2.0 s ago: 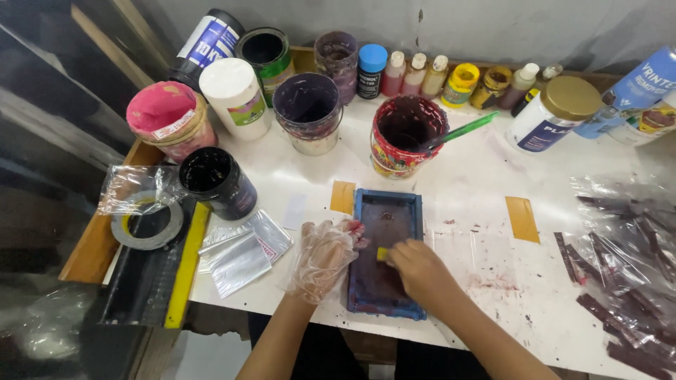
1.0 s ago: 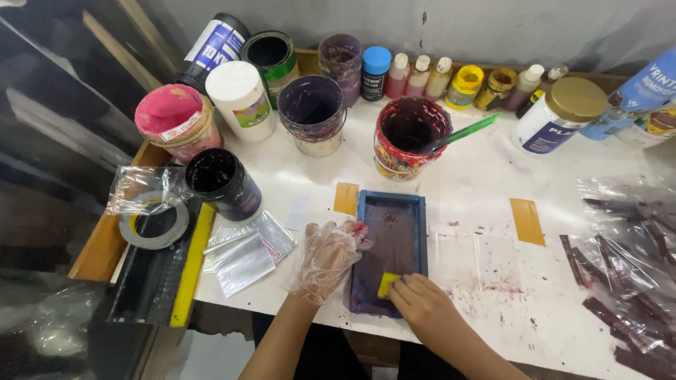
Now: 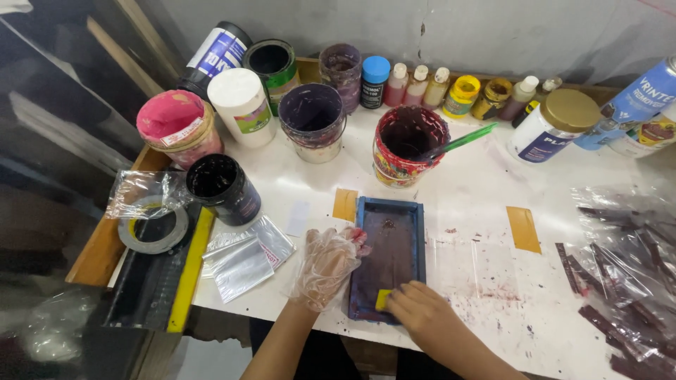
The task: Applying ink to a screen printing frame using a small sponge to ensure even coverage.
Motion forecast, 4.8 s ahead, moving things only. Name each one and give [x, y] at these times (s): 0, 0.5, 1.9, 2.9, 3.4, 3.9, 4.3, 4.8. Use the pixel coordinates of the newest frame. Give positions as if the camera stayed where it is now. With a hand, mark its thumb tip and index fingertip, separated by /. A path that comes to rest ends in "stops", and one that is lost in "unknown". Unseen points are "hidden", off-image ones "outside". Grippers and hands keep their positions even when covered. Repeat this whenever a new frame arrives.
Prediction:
small yellow sponge: [384, 300] [387, 260] [381, 273] [381, 282] [388, 252] [386, 285] [386, 266] [391, 276]
right hand: [399, 305]/[387, 302] [398, 270]/[392, 269] [399, 283]/[383, 269] [406, 292]/[382, 283] [399, 257]/[391, 250] [399, 291]/[389, 283] [405, 274]/[387, 268] [401, 279]/[394, 276]

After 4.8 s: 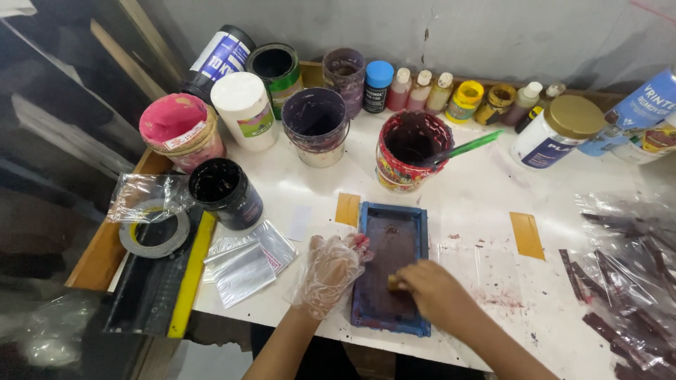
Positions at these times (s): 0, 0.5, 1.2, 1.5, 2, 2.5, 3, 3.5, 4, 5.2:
small yellow sponge: [395, 281] [389, 297] [390, 282] [386, 311] [378, 301] [400, 308] [404, 319] [404, 319] [404, 319] [413, 320]
left hand: [319, 235]/[361, 234] [321, 231]/[358, 230] [322, 233]/[360, 231] [324, 233]/[359, 231] [322, 233]/[360, 231] [372, 261]/[364, 237] [349, 266]/[336, 248] [363, 232]/[334, 202] stops
right hand: [404, 284]/[398, 281] [400, 315]/[387, 305] [403, 299]/[387, 291] [402, 309]/[387, 307] [406, 303]/[379, 296] [403, 323]/[405, 306] [427, 293]/[443, 274] [420, 283]/[433, 271] [421, 282]/[433, 269] [426, 282]/[433, 273]

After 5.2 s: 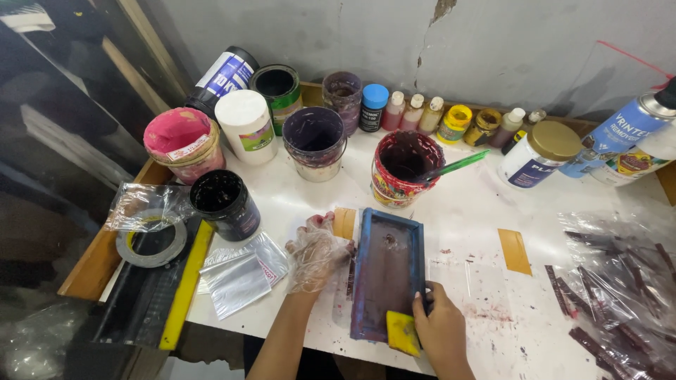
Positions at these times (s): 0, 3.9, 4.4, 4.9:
small yellow sponge: [402, 332] [546, 359] [455, 342] [419, 329]
blue screen printing frame: [389, 278] [551, 291] [443, 278] [408, 278]
left hand: [354, 241]/[329, 213] [478, 328]/[473, 309] [397, 300]/[385, 265] [384, 291]/[367, 272]
right hand: [416, 296]/[423, 287] [581, 328]/[595, 327] [479, 305]/[485, 297] [435, 292]/[443, 285]

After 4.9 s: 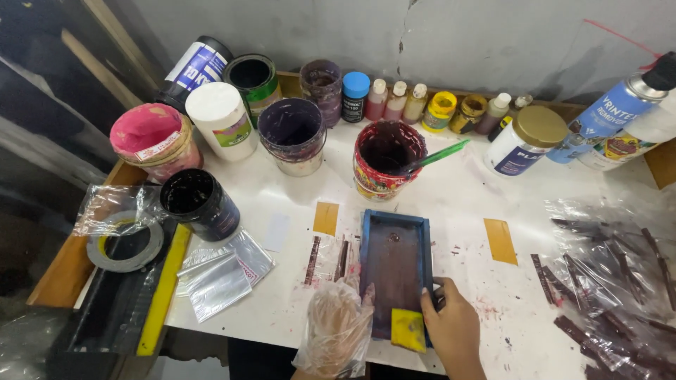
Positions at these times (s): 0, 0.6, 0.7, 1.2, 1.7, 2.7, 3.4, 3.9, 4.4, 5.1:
small yellow sponge: [408, 329] [406, 326] [407, 326] [406, 327] [406, 329] [406, 329] [403, 326] [395, 246] [389, 242] [388, 256]
left hand: [372, 290]/[355, 271] [368, 291]/[352, 274] [366, 299]/[353, 283] [361, 370]/[365, 334] [363, 319]/[359, 292] [377, 295]/[353, 264] [386, 326]/[365, 279] [381, 329]/[361, 282] stops
right hand: [423, 291]/[432, 283] [420, 287]/[430, 279] [421, 288]/[431, 280] [415, 289]/[428, 282] [417, 291]/[428, 285] [417, 300]/[431, 281] [404, 347]/[406, 326] [406, 254]/[402, 240] [398, 250]/[393, 239] [406, 264]/[392, 257]

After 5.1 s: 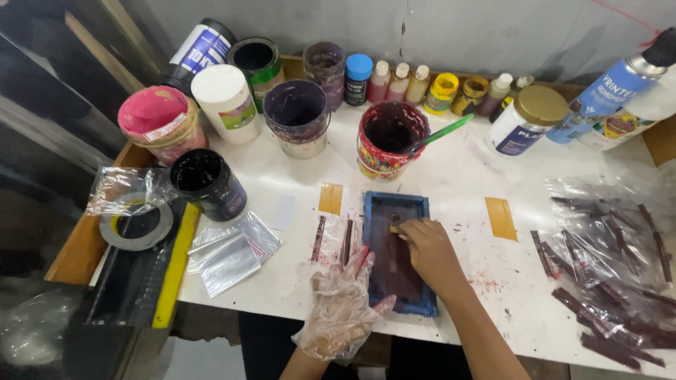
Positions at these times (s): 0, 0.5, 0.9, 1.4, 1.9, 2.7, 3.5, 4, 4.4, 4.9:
small yellow sponge: [395, 229] [397, 274] [402, 263] [397, 254] [398, 258] [400, 273] [394, 229] [395, 279] [401, 223] [399, 240]
right hand: [412, 238]/[399, 231] [415, 286]/[402, 276] [417, 273]/[406, 260] [415, 268]/[402, 256] [417, 269]/[406, 258] [420, 290]/[406, 274] [412, 238]/[400, 230] [420, 294]/[401, 284] [417, 233]/[410, 226] [416, 249]/[407, 241]

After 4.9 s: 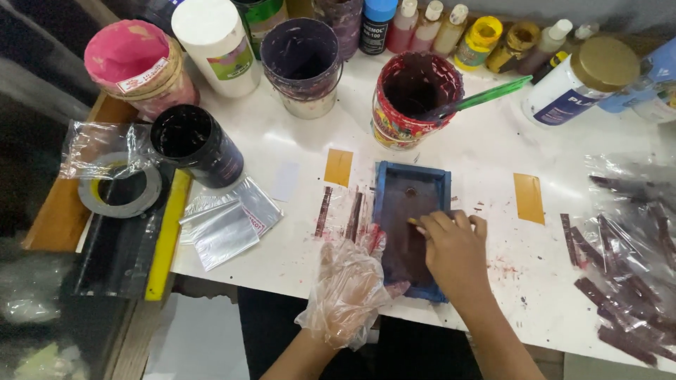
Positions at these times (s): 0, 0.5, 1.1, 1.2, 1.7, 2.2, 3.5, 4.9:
small yellow sponge: [414, 222] [411, 261] [402, 207] [402, 216] [402, 262] [411, 231] [409, 243] [417, 264]
right hand: [432, 231]/[422, 222] [437, 271]/[419, 258] [418, 210]/[408, 210] [417, 220]/[406, 219] [419, 273]/[410, 259] [426, 249]/[415, 236] [431, 251]/[417, 247] [434, 276]/[428, 262]

